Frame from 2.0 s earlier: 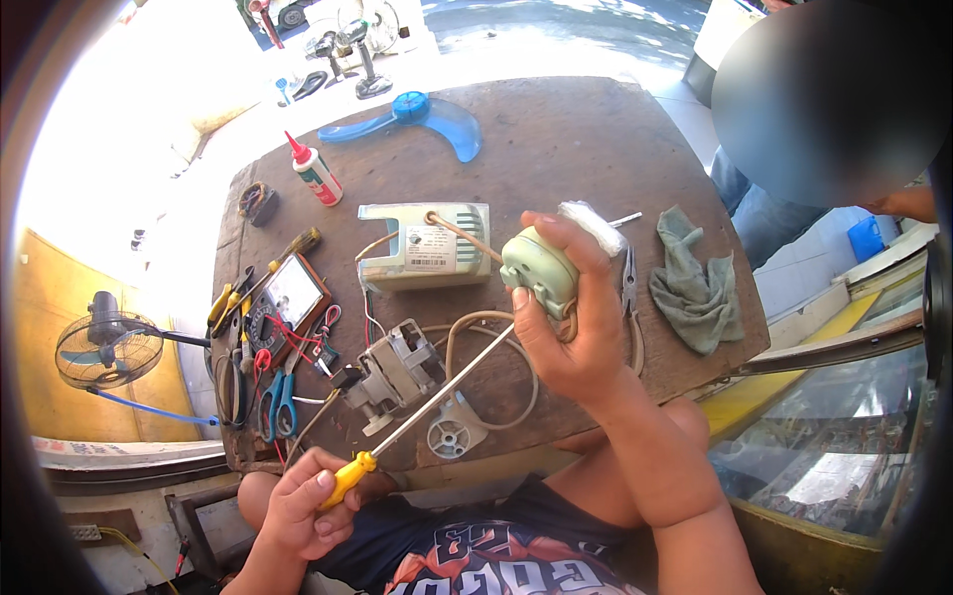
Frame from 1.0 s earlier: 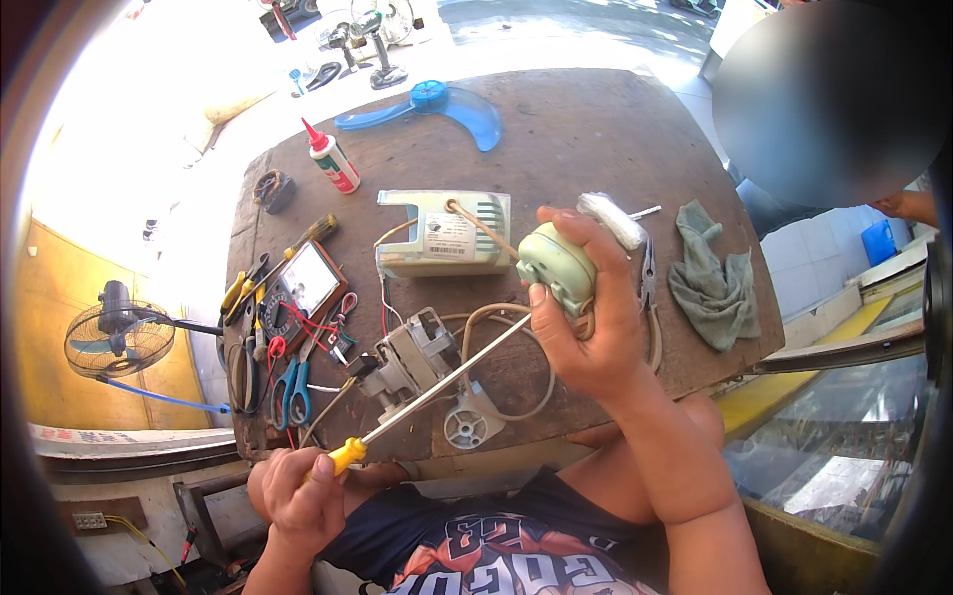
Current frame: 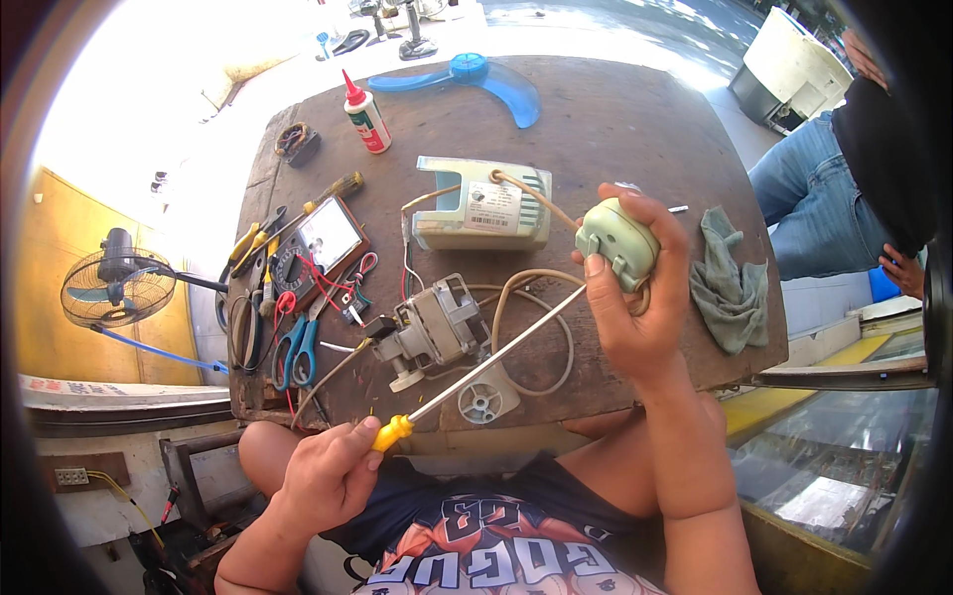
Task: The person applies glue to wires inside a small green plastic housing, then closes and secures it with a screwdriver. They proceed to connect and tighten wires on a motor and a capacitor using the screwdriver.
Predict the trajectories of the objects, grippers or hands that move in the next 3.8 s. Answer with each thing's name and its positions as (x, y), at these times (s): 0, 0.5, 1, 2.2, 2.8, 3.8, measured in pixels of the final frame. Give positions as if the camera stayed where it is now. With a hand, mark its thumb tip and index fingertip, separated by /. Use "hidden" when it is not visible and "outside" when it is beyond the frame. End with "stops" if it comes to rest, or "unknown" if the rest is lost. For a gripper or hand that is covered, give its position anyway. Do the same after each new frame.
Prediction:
long yellow-handled screwdriver: (459, 384) (323, 279) hidden hidden (428, 233) (350, 291)
small green plastic switch housing: (616, 244) (623, 207) (617, 207) (590, 236) (568, 252) (572, 262)
pale green vented motor cover: (484, 205) (497, 182) (489, 187) hidden (498, 200) (498, 200)
left hand: (372, 455)/(373, 427) (193, 375)/(189, 335) (522, 147)/(547, 99) (574, 212)/(573, 194) (580, 244)/(560, 193) (181, 353)/(145, 343)
right hand: (592, 257)/(617, 194) (602, 220)/(634, 165) (605, 250)/(619, 203) (565, 238)/(584, 193) (543, 254)/(561, 206) (548, 246)/(560, 227)

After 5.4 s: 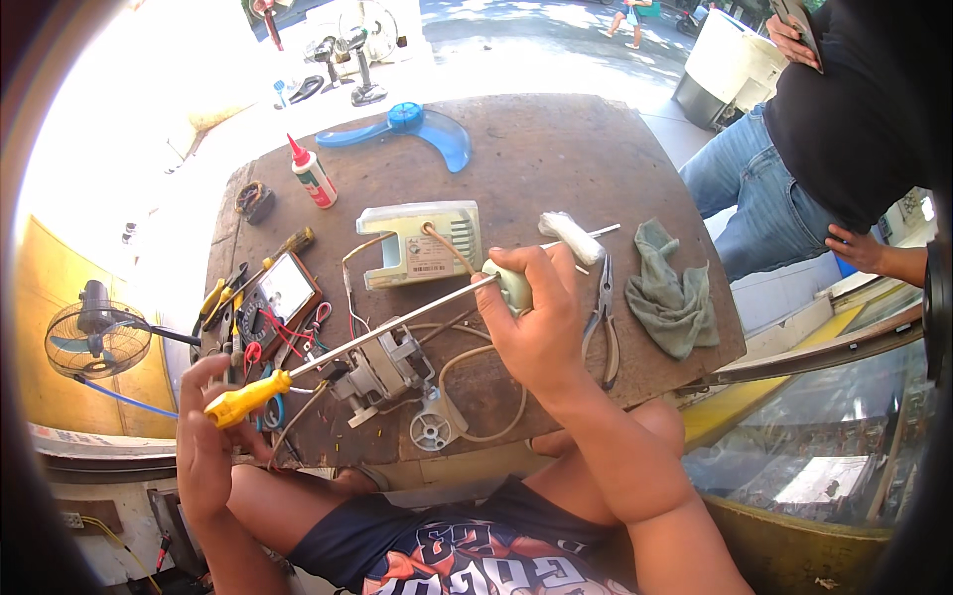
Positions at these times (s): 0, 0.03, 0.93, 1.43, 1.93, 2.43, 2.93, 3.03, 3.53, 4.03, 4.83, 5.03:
long yellow-handled screwdriver: (350, 347) (350, 348) (364, 317) (365, 312) (357, 320) (359, 316) (358, 321) (363, 331) (363, 344) (240, 292) (322, 297) (326, 293)
small green plastic switch housing: (511, 284) (509, 284) (514, 271) (515, 267) (513, 269) (509, 272) (506, 275) (507, 274) (489, 278) (508, 276) (515, 248) (476, 268)
pale green vented motor cover: (421, 244) (421, 244) (421, 244) (421, 244) (421, 244) (421, 244) (421, 244) (412, 226) (405, 221) (403, 227) (394, 235) (368, 243)
left hand: (224, 410)/(212, 401) (226, 407)/(214, 400) (256, 380)/(229, 349) (248, 358)/(250, 350) (248, 382)/(234, 362) (234, 366)/(237, 359) (252, 354)/(249, 348) (245, 375)/(233, 360) (273, 399)/(272, 375) (204, 364)/(207, 354) (320, 317)/(304, 268) (485, 348)/(440, 217)
right hand: (481, 285)/(495, 258) (481, 284)/(496, 258) (491, 267)/(505, 243) (492, 266)/(505, 242) (489, 267)/(505, 244) (485, 272)/(498, 247) (484, 275)/(499, 250) (484, 274)/(499, 249) (467, 286)/(475, 255) (493, 258)/(496, 241) (495, 255)/(521, 210) (462, 291)/(492, 232)

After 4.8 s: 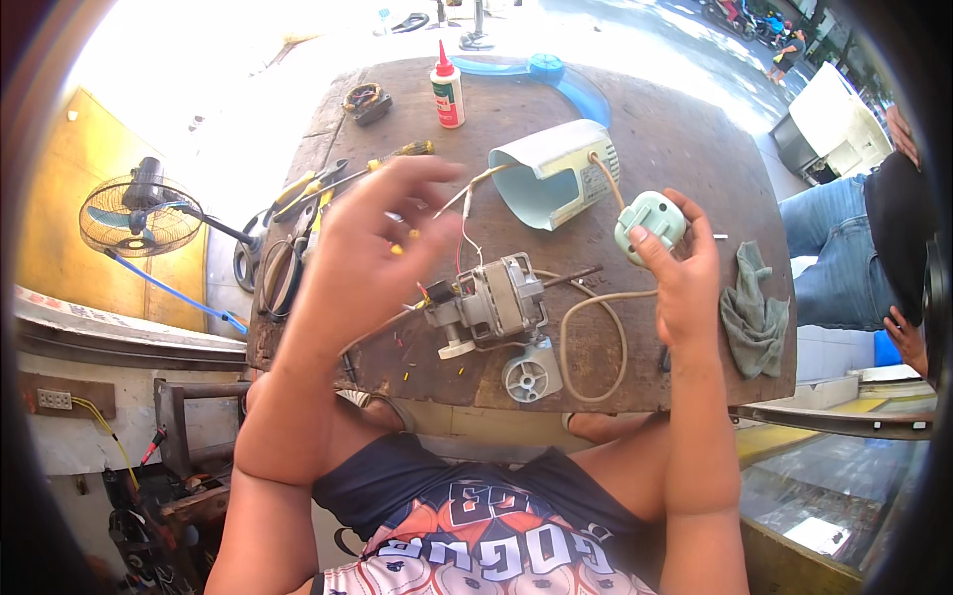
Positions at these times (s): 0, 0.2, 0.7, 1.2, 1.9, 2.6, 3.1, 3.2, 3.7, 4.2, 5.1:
small green plastic switch housing: (651, 228) (622, 234) (566, 265) (564, 287) (560, 293) (567, 285) (560, 277) (554, 271) (577, 267) (573, 265) (668, 234)
pale green vented motor cover: (554, 174) (544, 170) (572, 174) (564, 177) (568, 185) (581, 190) (573, 185) (566, 180) (576, 181) (572, 183) (586, 176)
left hand: (454, 233)/(446, 177) (624, 313)/(617, 172) (598, 327)/(593, 217) (576, 372)/(593, 249) (578, 373)/(584, 265) (590, 309)/(595, 253) (578, 338)/(579, 242) (581, 348)/(571, 235) (604, 284)/(588, 224) (608, 333)/(574, 221) (392, 246)/(395, 231)
right hand: (636, 228)/(662, 195) (609, 251)/(641, 205) (603, 292)/(617, 268) (593, 309)/(602, 307) (586, 315)/(601, 295) (589, 309)/(612, 280) (585, 286)/(598, 282) (588, 279)/(593, 285) (608, 291)/(627, 268) (595, 273)/(611, 263) (666, 238)/(688, 204)

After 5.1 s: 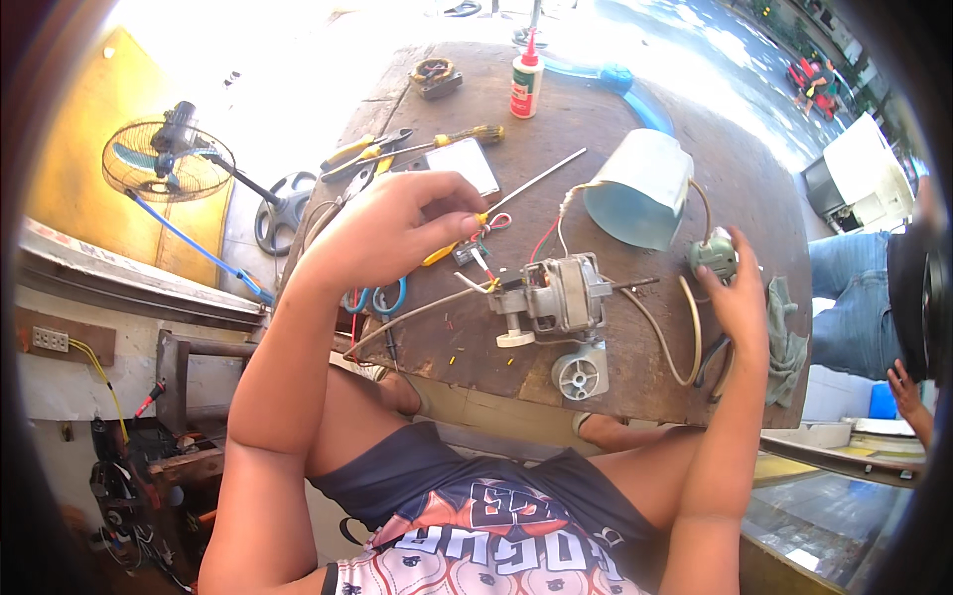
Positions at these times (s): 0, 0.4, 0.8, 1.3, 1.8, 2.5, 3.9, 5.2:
long yellow-handled screwdriver: (502, 204) (504, 201) (368, 122) (389, 228) (399, 246) (401, 250) (397, 264) (415, 335)
metal fan motor: (554, 297) (554, 297) (552, 309) (555, 299) (564, 299) (562, 298) (563, 297) (574, 311)
black capacitor with yellow wires: (509, 280) hidden hidden hidden hidden hidden hidden (550, 353)
left hand: (468, 224)/(469, 209) (454, 261)/(443, 229) (214, 124)/(239, 98) (260, 139)/(282, 133) (272, 146)/(294, 140) (289, 157)/(309, 154) (279, 179)/(300, 179) (349, 338)/(326, 321)
right hand: (711, 261)/(734, 233) (495, 322)/(518, 272) (519, 356)/(525, 323) (512, 352)/(538, 329) (522, 347)/(542, 332) (520, 349)/(544, 330) (523, 348)/(542, 324) (541, 385)/(558, 341)

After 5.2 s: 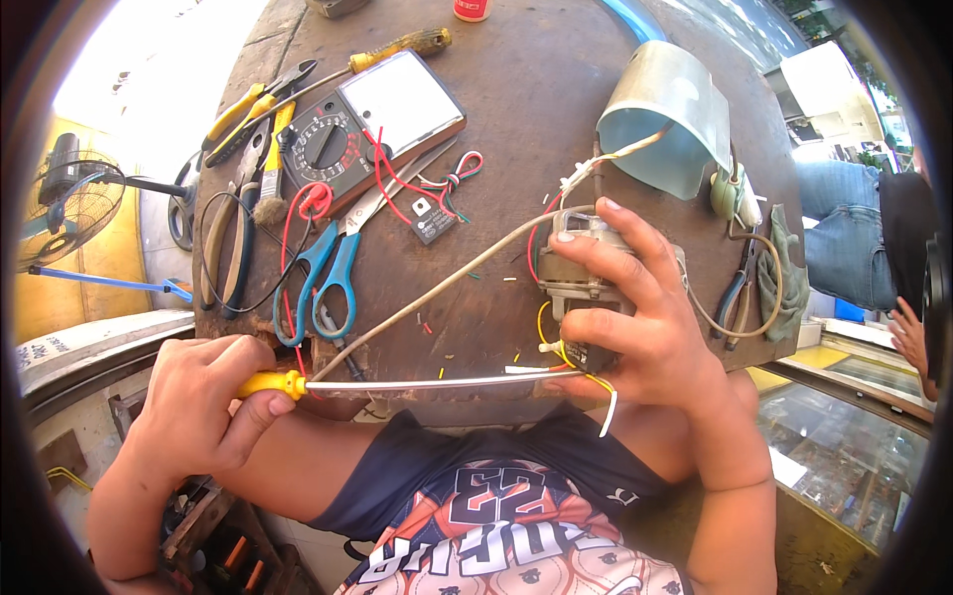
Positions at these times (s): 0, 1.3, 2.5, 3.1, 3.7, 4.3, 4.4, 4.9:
long yellow-handled screwdriver: (395, 387) (392, 344) (418, 300) (411, 322) (412, 319) (404, 321) (408, 316) (396, 317)
metal fan motor: (588, 281) (597, 274) (631, 242) (620, 253) (618, 246) stops
black capacitor with yellow wires: (578, 354) (579, 334) (615, 291) (607, 296) (606, 293) (606, 294) (604, 294) (597, 292)
left hand: (301, 403)/(264, 378) (230, 353)/(217, 313) (266, 339)/(248, 287) (266, 345)/(252, 321) (246, 322)/(242, 301) (271, 342)/(258, 327) (276, 347)/(261, 318) (243, 314)/(251, 307)
right hand: (560, 381)/(577, 328) (566, 354)/(581, 310) (609, 305)/(629, 266) (596, 315)/(612, 280) stops

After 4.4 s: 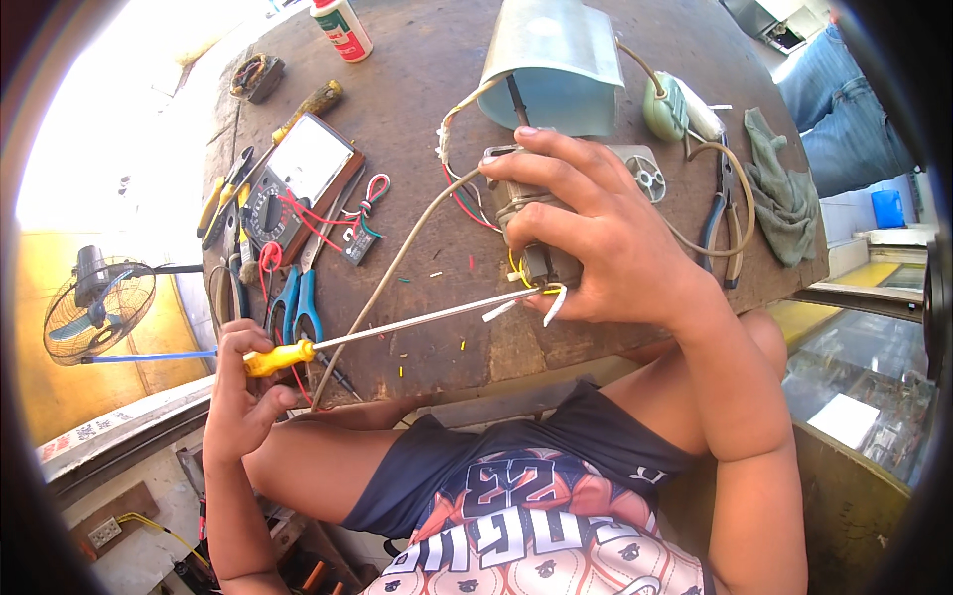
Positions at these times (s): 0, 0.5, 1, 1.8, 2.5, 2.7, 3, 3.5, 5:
long yellow-handled screwdriver: (387, 329) (377, 332) (377, 330) (380, 326) (371, 282) (380, 323) (375, 299) (366, 296) (410, 252)
black capacitor with red wires: (357, 244) (357, 244) (357, 244) (357, 244) (357, 244) (357, 244) (357, 244) (357, 244) (492, 349)
black capacitor with yellow wires: (532, 263) (524, 264) (519, 264) (519, 264) (509, 261) (513, 263) (518, 261) (524, 270) (448, 188)
left hand: (279, 374)/(264, 354) (245, 353)/(257, 348) (265, 347)/(266, 337) (354, 325)/(337, 340) (344, 271)/(320, 278) (361, 326)/(334, 330) (343, 310)/(322, 299) (334, 301)/(325, 296) (462, 314)/(449, 302)

